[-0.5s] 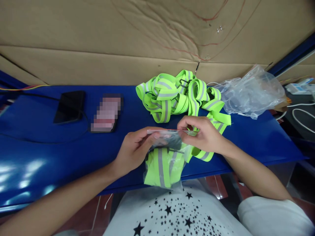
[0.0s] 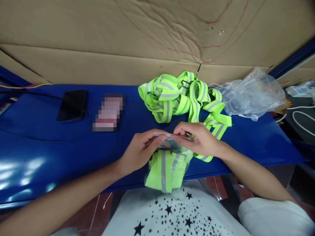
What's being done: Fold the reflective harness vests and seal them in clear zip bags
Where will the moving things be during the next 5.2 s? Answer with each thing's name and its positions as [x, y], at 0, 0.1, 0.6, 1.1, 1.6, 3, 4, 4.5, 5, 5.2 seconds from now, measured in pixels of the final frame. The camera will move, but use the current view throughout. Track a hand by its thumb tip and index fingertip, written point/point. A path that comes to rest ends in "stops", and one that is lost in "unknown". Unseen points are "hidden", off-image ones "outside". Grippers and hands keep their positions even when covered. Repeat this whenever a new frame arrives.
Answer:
clear zip bag with folded vest: [166, 164] [166, 164] [165, 168] [166, 163] [169, 150] [105, 80] [137, 94] stops
neon reflective harness vest: [166, 96] [166, 96] [166, 96] [166, 96] [166, 96] [170, 97] [177, 93] stops
left hand: [167, 138]/[171, 138] [168, 139]/[171, 138] [168, 140]/[167, 142] [162, 132]/[167, 132] [170, 148]/[171, 125] [112, 88]/[85, 78] [166, 136]/[173, 136] [158, 138]/[168, 128] [179, 158]/[186, 159] [199, 102]/[208, 97]
right hand: [174, 139]/[177, 139] [173, 139]/[176, 140] [170, 143]/[171, 143] [171, 136]/[172, 135] [180, 127]/[180, 129] [152, 105]/[149, 91] [214, 108]/[211, 102] [213, 114]/[207, 110] [202, 120]/[197, 119] [210, 108]/[205, 108]

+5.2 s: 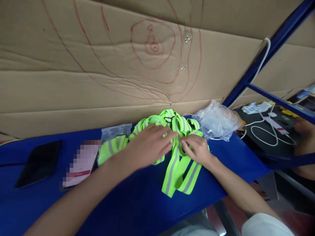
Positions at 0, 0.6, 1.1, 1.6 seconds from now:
neon reflective harness vest: [182, 161] [184, 155] [174, 134] [182, 136]
neon reflective harness vest: [153, 130] [153, 130] [153, 130] [154, 141]
left hand: [170, 143]/[177, 137] [178, 129]/[189, 112] [171, 76]/[167, 78] [165, 124]/[174, 114]
right hand: [182, 142]/[179, 142] [182, 130]/[181, 129] [177, 125]/[171, 81] [184, 102]/[173, 91]

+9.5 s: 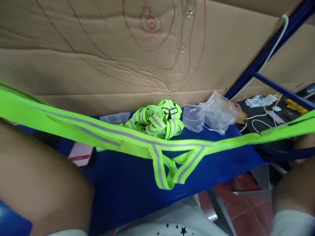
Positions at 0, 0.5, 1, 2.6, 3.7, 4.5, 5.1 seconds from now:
neon reflective harness vest: hidden hidden [173, 157] [172, 159] [172, 149] [169, 146] [171, 141]

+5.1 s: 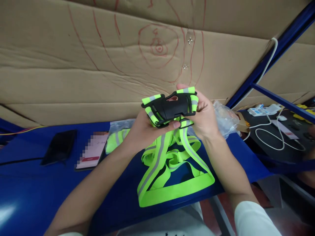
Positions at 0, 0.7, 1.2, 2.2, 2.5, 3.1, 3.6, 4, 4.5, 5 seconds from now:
neon reflective harness vest: [172, 144] [171, 146] [171, 147] [171, 147] [171, 144] [169, 143] [169, 143] [174, 134] [172, 133] [165, 126]
left hand: [182, 125]/[177, 103] [179, 122]/[173, 108] [181, 125]/[177, 110] [184, 136]/[185, 127] [163, 125]/[177, 119] [173, 137]/[173, 125] [172, 135]/[174, 123] [179, 136]/[180, 127] [165, 135]/[178, 128] [164, 128]/[169, 119]
right hand: [175, 110]/[174, 88] [171, 114]/[168, 107] [173, 123]/[170, 106] [185, 119]/[173, 117] [189, 118]/[176, 124] [170, 132]/[167, 109] [168, 128]/[162, 111] [173, 116]/[173, 103] [185, 122]/[173, 121] [180, 111]/[173, 91]

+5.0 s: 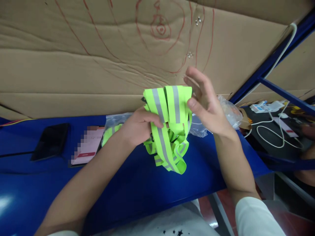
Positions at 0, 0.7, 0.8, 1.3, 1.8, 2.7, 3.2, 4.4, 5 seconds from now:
neon reflective harness vest: [168, 121] [168, 124] [168, 123] [183, 124] [171, 133] [173, 124] [163, 125] [172, 126] [180, 115]
left hand: [166, 123]/[172, 113] [168, 125]/[176, 109] [168, 126]/[177, 111] [190, 140]/[197, 135] [181, 122]/[181, 117] [180, 127]/[181, 119] unknown
right hand: [186, 105]/[178, 80] [181, 109]/[175, 92] [177, 116]/[175, 91] [192, 125]/[183, 101] [184, 132]/[169, 118] [181, 118]/[171, 98] [182, 119]/[155, 108] [177, 123]/[165, 99] [186, 105]/[183, 102]

